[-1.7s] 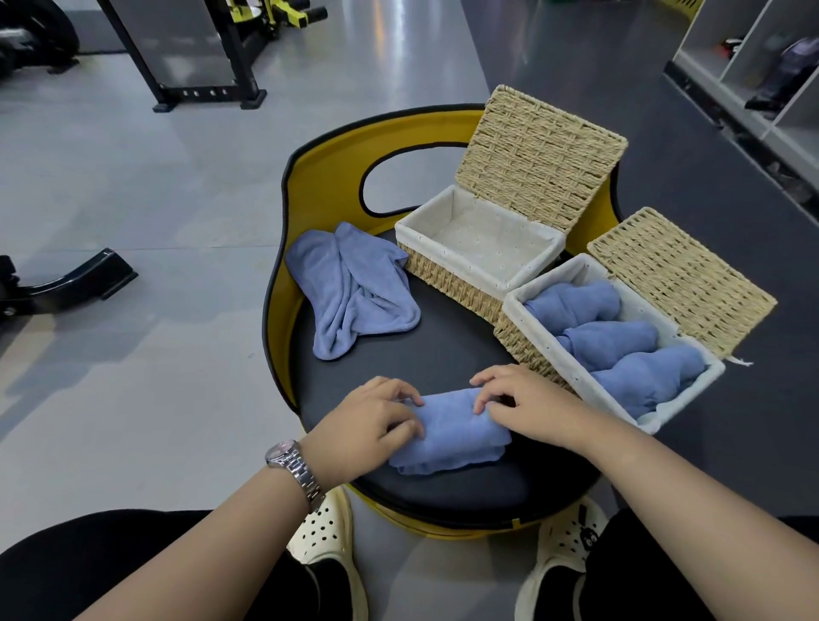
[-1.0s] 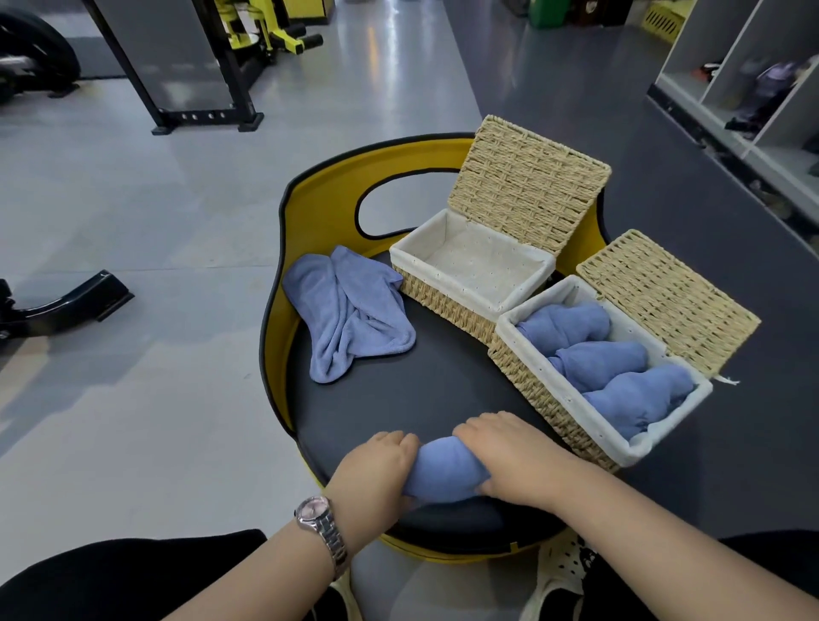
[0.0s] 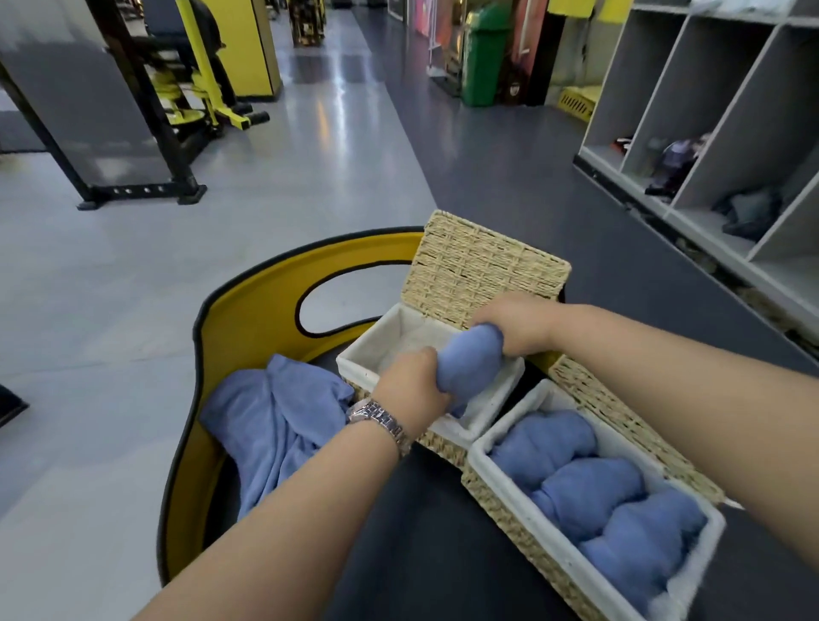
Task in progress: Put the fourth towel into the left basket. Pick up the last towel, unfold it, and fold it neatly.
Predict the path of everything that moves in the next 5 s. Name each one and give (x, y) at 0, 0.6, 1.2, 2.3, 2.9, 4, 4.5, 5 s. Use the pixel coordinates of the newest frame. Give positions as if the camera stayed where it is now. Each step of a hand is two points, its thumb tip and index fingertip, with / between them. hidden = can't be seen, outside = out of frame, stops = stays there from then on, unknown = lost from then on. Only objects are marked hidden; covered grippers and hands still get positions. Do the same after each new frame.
blue towel: (470, 362) (467, 396) (474, 396) stops
blue towel: (278, 423) (278, 423) (278, 423) (347, 501) (383, 501) (345, 459) (373, 553) outside
left hand: (450, 388)/(436, 373) (443, 398)/(435, 397) (318, 494)/(319, 491) (357, 537)/(366, 535) (181, 530)/(229, 502) unknown
right hand: (501, 351)/(482, 344) (482, 363)/(470, 368) (424, 504)/(426, 512) (384, 545)/(373, 529) (498, 483)/(521, 511) outside outside outside

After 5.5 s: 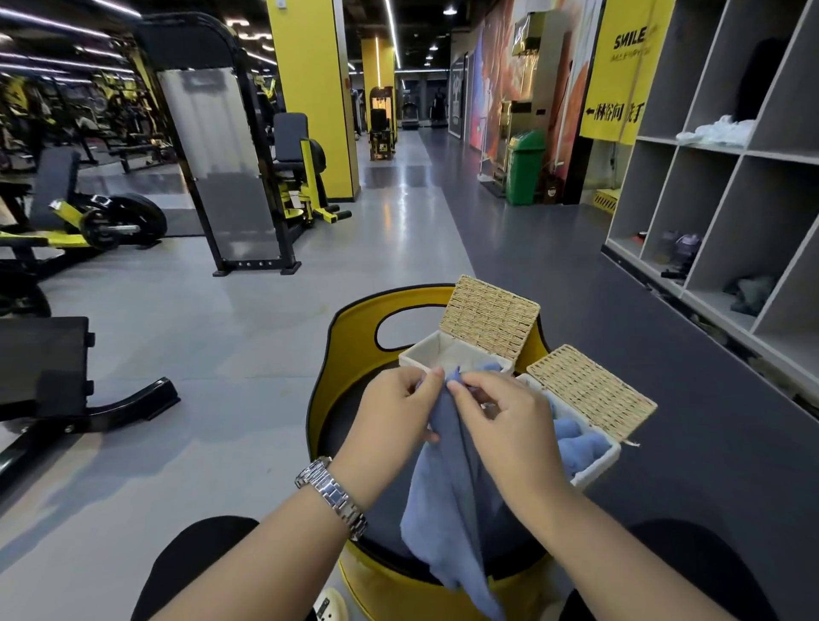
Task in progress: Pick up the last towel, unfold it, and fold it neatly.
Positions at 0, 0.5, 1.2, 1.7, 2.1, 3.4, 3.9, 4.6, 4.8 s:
blue towel: (450, 487) (460, 469) (475, 458) (436, 434) (439, 500) (410, 476) (408, 480) (440, 446) (448, 459)
left hand: (440, 364)/(433, 408) (436, 388)/(444, 373) (390, 485)/(382, 476) (318, 391)/(309, 390) (299, 386)/(299, 386) (331, 505)/(333, 502) (334, 502)/(324, 496) (465, 469)/(461, 457) (462, 490)/(461, 465)
right hand: (453, 373)/(447, 384) (469, 371)/(461, 372) (517, 335)/(509, 329) (542, 362)/(529, 358) (577, 378)/(559, 371) (494, 488)/(486, 493) (485, 487)/(472, 494) (442, 437)/(455, 446) (471, 450)/(475, 442)

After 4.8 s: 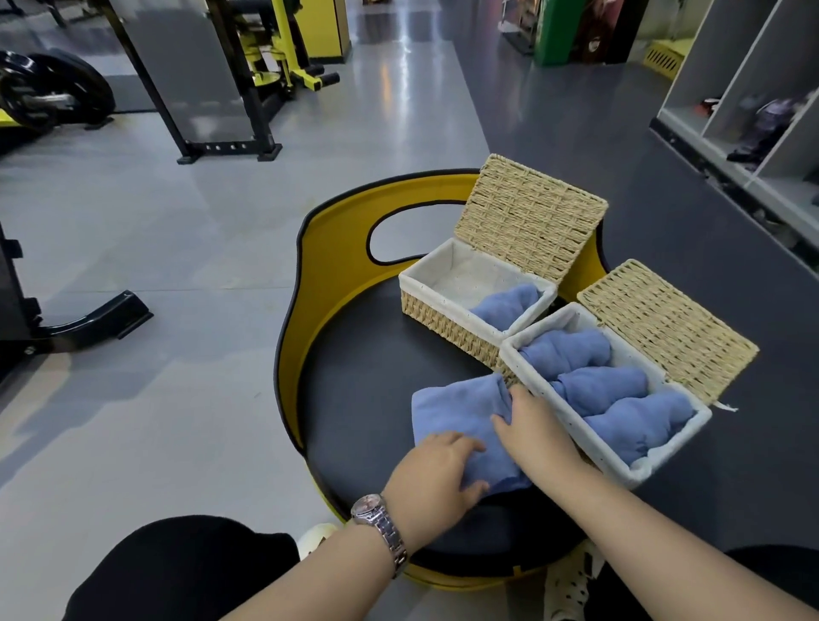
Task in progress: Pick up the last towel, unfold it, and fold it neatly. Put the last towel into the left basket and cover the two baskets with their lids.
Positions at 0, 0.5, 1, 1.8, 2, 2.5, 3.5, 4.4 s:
blue towel: (467, 426) (443, 459) (436, 475) (442, 457) (444, 455) (443, 454) (463, 278) (471, 264)
left hand: (488, 478)/(485, 439) (428, 490)/(408, 489) (395, 456)/(383, 426) (395, 457)/(398, 466) (425, 485)/(416, 432) (423, 476)/(424, 436) (458, 284)/(449, 288) (449, 308)/(450, 308)
right hand: (497, 412)/(502, 399) (458, 430)/(475, 430) (466, 448)/(467, 405) (495, 446)/(485, 463) (471, 473)/(457, 413) (483, 454)/(468, 433) (477, 280)/(465, 273) (579, 210)/(600, 169)

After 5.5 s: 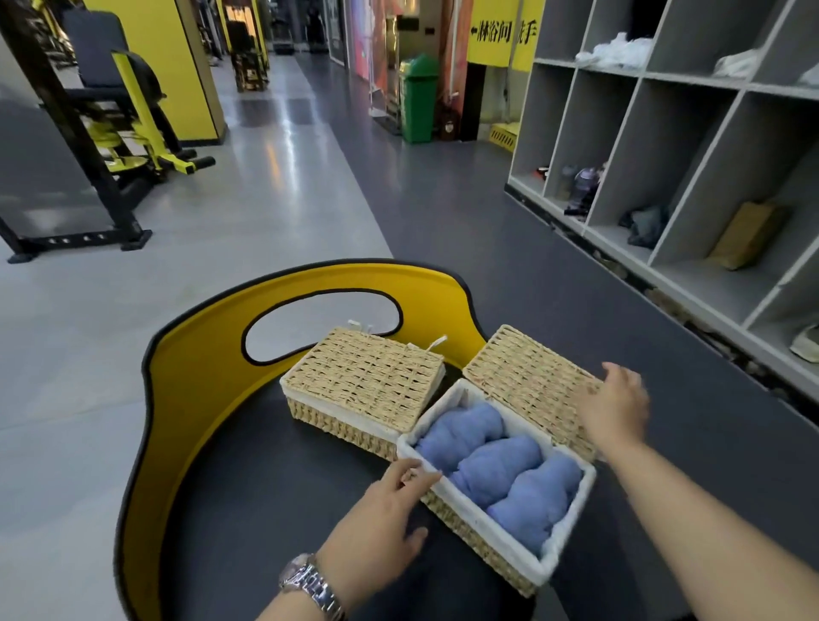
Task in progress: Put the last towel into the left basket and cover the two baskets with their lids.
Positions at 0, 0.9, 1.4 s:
wicker basket lid: (537, 387) (498, 391) (481, 440)
right hand: (586, 391)/(602, 376) (595, 466)/(578, 447) (524, 567)/(504, 529)

